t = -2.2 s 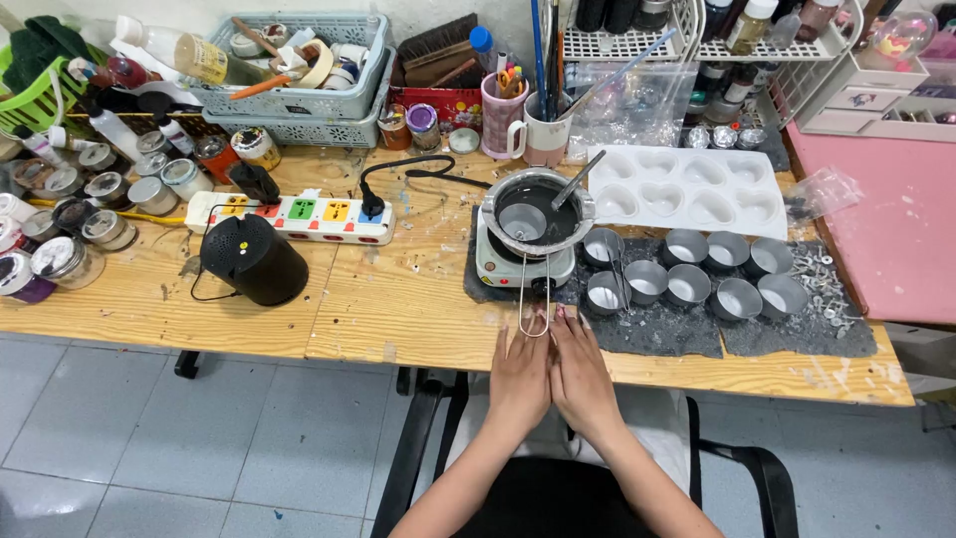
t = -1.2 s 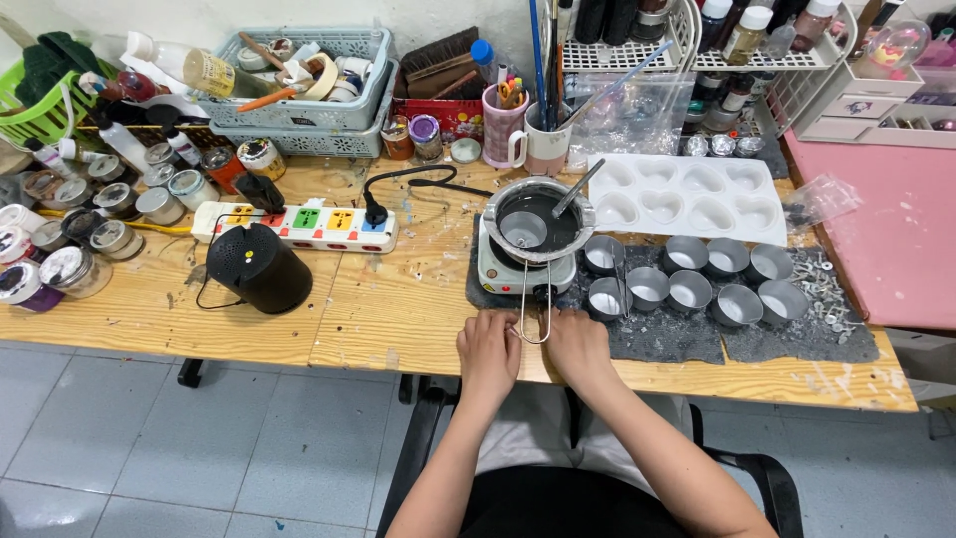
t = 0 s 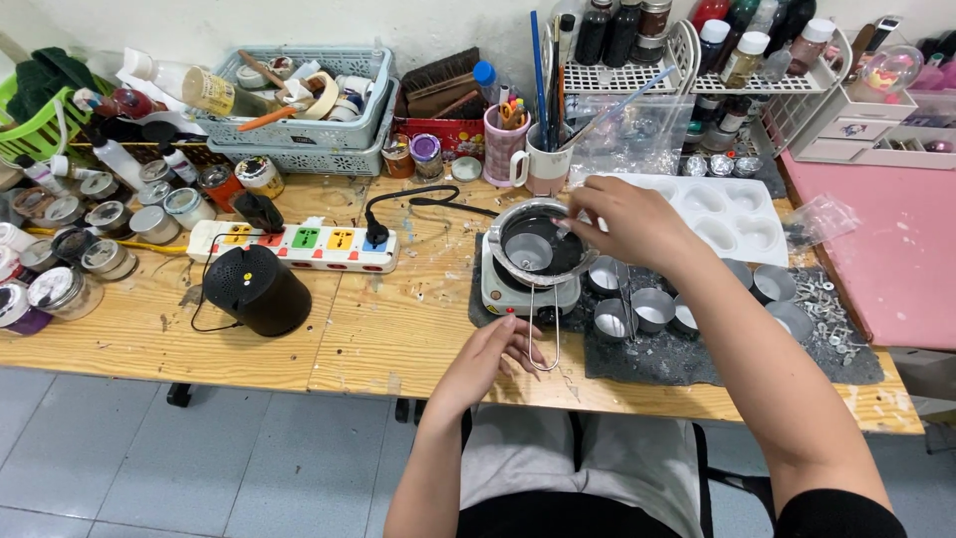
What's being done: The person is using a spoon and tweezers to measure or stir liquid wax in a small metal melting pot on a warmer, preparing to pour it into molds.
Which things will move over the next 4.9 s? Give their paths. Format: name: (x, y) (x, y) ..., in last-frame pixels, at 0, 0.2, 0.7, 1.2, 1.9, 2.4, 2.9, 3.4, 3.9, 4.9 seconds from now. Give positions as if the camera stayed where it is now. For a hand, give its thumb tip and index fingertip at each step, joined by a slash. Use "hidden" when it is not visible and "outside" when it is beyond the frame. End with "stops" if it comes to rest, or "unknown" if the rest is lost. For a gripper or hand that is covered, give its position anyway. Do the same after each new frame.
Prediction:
metal spoon: (568, 218) (568, 218) (569, 204) (575, 193) (583, 205) (581, 217) (589, 221) (569, 220) (554, 221) (596, 214)
metal melting pot with wire handle: (541, 241) (541, 241) (535, 232) (534, 228) stops
small metal tealight cup: (527, 253) (527, 253) (527, 253) (527, 245) (518, 232) (529, 224) (541, 223) (554, 219) (542, 213) (521, 225)
left hand: (510, 319)/(537, 337) (535, 315)/(564, 334) (541, 311)/(553, 327) (538, 309)/(551, 326) (538, 304)/(551, 321) (537, 302)/(551, 320) (533, 303)/(546, 319) stops
right hand: (567, 225)/(579, 218) (612, 236)/(620, 233) (593, 194)/(587, 193) (596, 199)/(589, 196) (640, 177)/(624, 193) (611, 208)/(597, 222) (629, 216)/(613, 226) (619, 224)/(606, 220) (573, 242)/(573, 236) (661, 223)/(655, 220)

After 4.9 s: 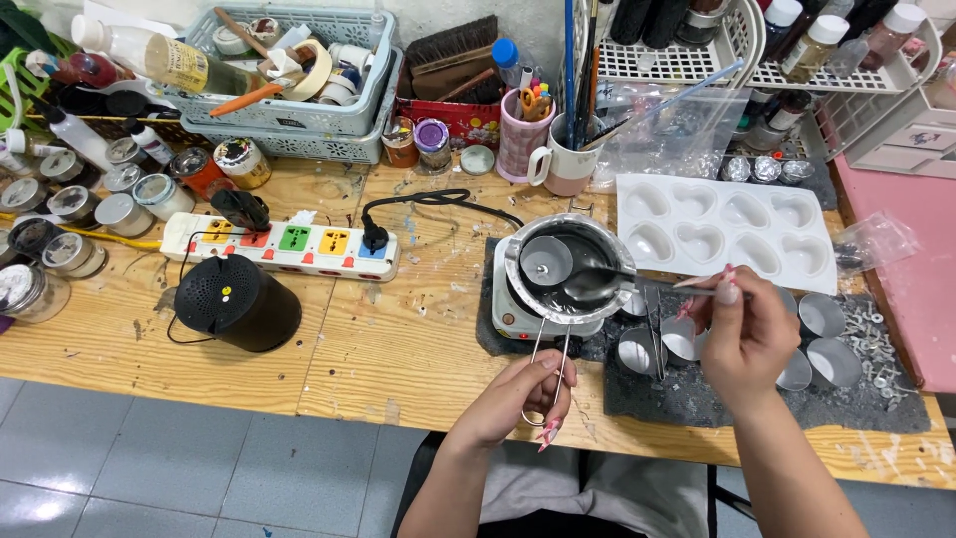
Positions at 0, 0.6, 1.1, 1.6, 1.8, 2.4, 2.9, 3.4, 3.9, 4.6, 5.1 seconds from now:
metal spoon: (650, 282) (635, 277) (621, 289) (647, 257) (622, 297) (596, 287) (601, 297) (600, 285) (596, 263) (575, 235) (600, 255)
small metal tealight cup: (545, 260) (548, 253) (570, 245) (577, 258) (578, 258) (553, 254) (544, 263) (555, 261) (545, 285) (567, 289) (568, 294)
left hand: (550, 353)/(567, 383) (551, 353)/(567, 383) (527, 346)/(551, 379) (520, 344)/(546, 380) (518, 345)/(547, 380) (519, 346)/(547, 381) (522, 349)/(549, 382) (536, 359)/(556, 387) (538, 359)/(567, 381) (502, 335)/(514, 375) (506, 340)/(520, 380)
right hand: (725, 286)/(715, 279) (671, 261)/(650, 274) (704, 273)/(677, 280) (705, 282)/(703, 284) (658, 294)/(646, 292) (626, 312)/(619, 300) (642, 318)/(633, 305) (639, 302)/(626, 291) (622, 277)/(605, 261) (614, 233)/(581, 230) (639, 263)/(624, 248)

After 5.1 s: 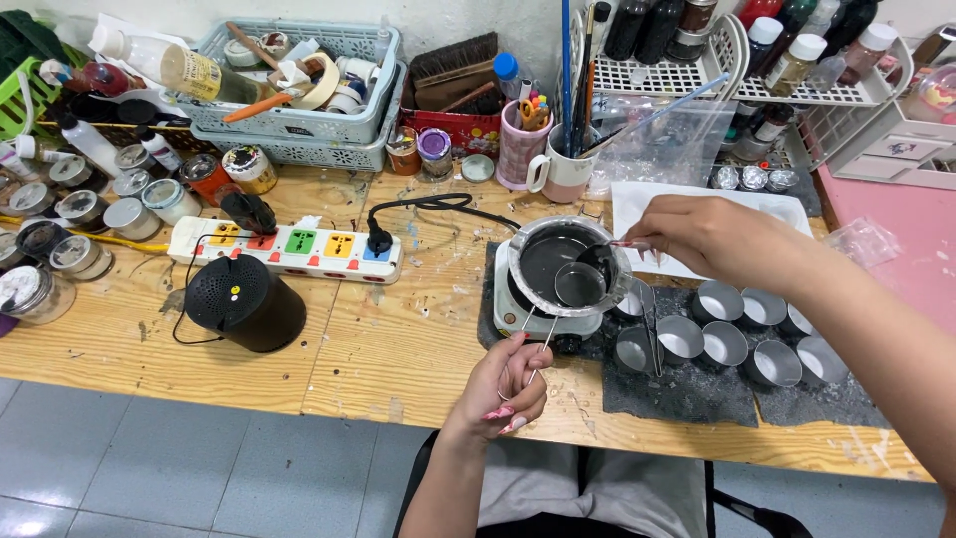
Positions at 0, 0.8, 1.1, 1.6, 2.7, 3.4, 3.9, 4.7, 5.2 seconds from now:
metal spoon: (609, 247) (610, 279) (606, 290) (625, 256) (631, 260) (628, 255) (622, 255) (619, 268) (621, 256)
small metal tealight cup: (578, 284) (551, 271) (550, 266) (558, 260) (564, 253) (565, 270) (552, 279) (567, 261) (566, 262)
left hand: (517, 330)/(530, 368) (525, 332)/(549, 369) (534, 335)/(559, 373) (547, 339)/(575, 373) (554, 342)/(578, 374) stops
right hand: (646, 254)/(632, 239) (627, 296)/(640, 285) (620, 302)/(633, 297) (656, 240)/(646, 253) (674, 258)/(662, 258) (658, 236)/(645, 247) (663, 255)/(656, 256) (643, 268)/(642, 271) (642, 248)/(641, 252)

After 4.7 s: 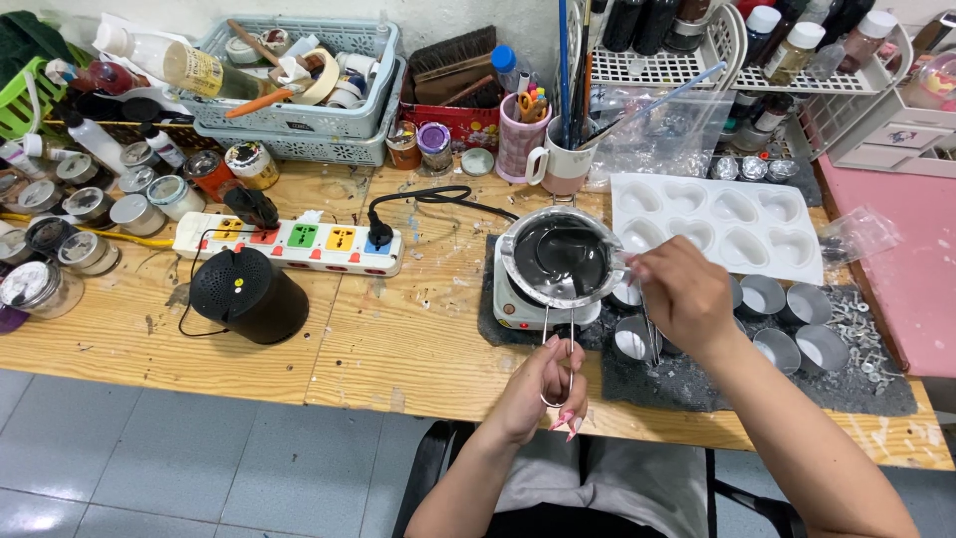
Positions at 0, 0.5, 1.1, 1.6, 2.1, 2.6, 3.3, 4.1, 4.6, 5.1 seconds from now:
metal spoon: (612, 260) (615, 249) (619, 254) (637, 236) (610, 253) (626, 257) (627, 251) (622, 260) (600, 263) (604, 278)
small metal tealight cup: (560, 254) (560, 256) (549, 275) (570, 243) (553, 269) (545, 265) (559, 272) (559, 271) (563, 251) (570, 269)
right hand: (636, 260)/(635, 263) (635, 240)/(635, 244) (659, 226)/(635, 247) (702, 211)/(673, 229) (661, 251)/(647, 254) (659, 252)/(651, 254) (676, 242)/(658, 251) (676, 263)/(670, 268) (621, 274)/(620, 269) (630, 289)/(629, 279)

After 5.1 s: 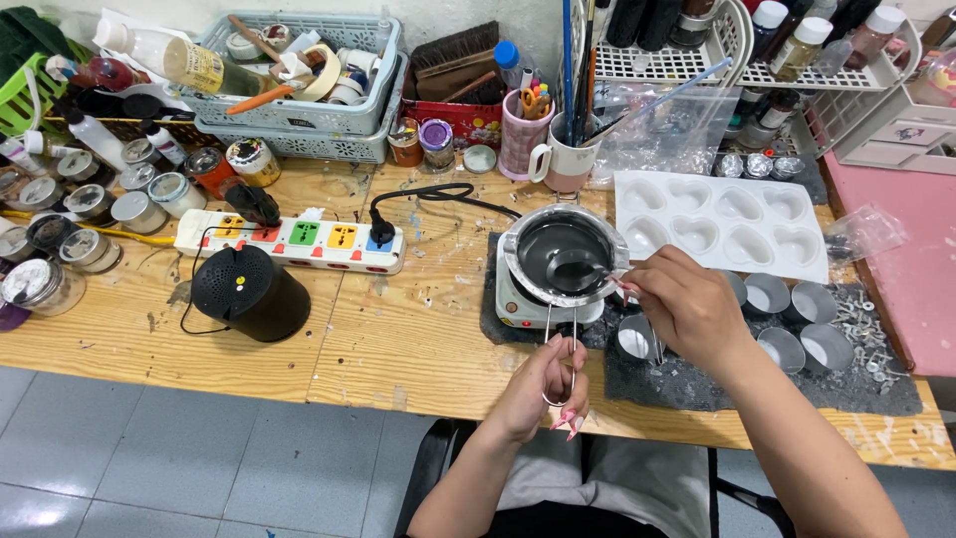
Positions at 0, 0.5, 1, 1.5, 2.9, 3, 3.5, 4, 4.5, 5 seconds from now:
metal spoon: (605, 278) (592, 259) (605, 282) (585, 267) (613, 261) (620, 252) (609, 253) (614, 260) (639, 230) (621, 257)
small metal tealight cup: (571, 269) (560, 259) (568, 269) (557, 253) (568, 264) (569, 264) (565, 259) (557, 273) (553, 270) (562, 273)
right hand: (631, 289)/(630, 279) (615, 277)/(611, 265) (624, 289)/(623, 279) (603, 290)/(599, 273) (637, 268)/(635, 265) (658, 257)/(654, 259) (632, 249)/(631, 254) (661, 233)/(643, 252) (692, 231)/(677, 237) (656, 229)/(639, 249)

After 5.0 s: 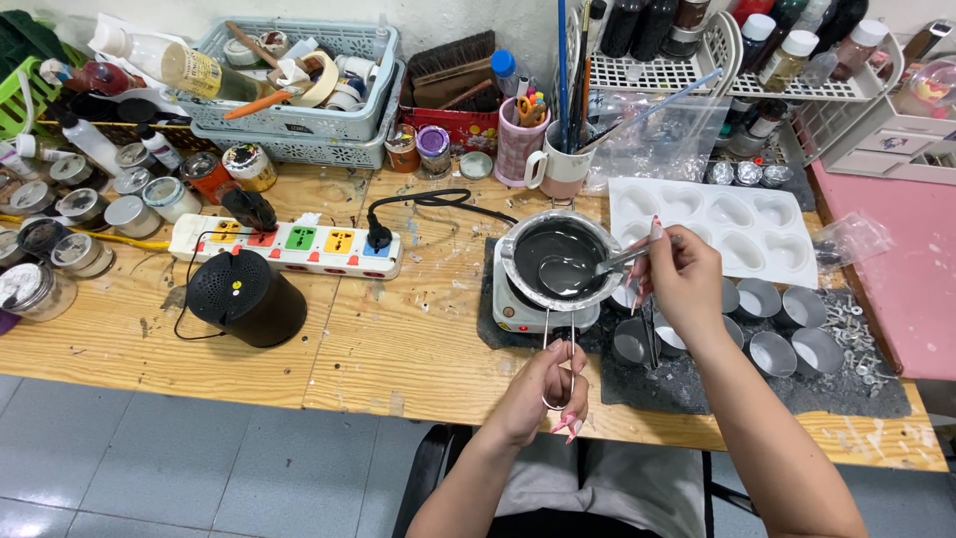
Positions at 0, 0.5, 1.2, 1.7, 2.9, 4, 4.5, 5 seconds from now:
right hand: (654, 231)/(638, 251) (694, 212)/(668, 231) (649, 240)/(636, 253) (688, 218)/(663, 238) (688, 238)/(667, 250) (648, 274)/(635, 276) (664, 246)/(642, 260) (671, 237)/(647, 252)

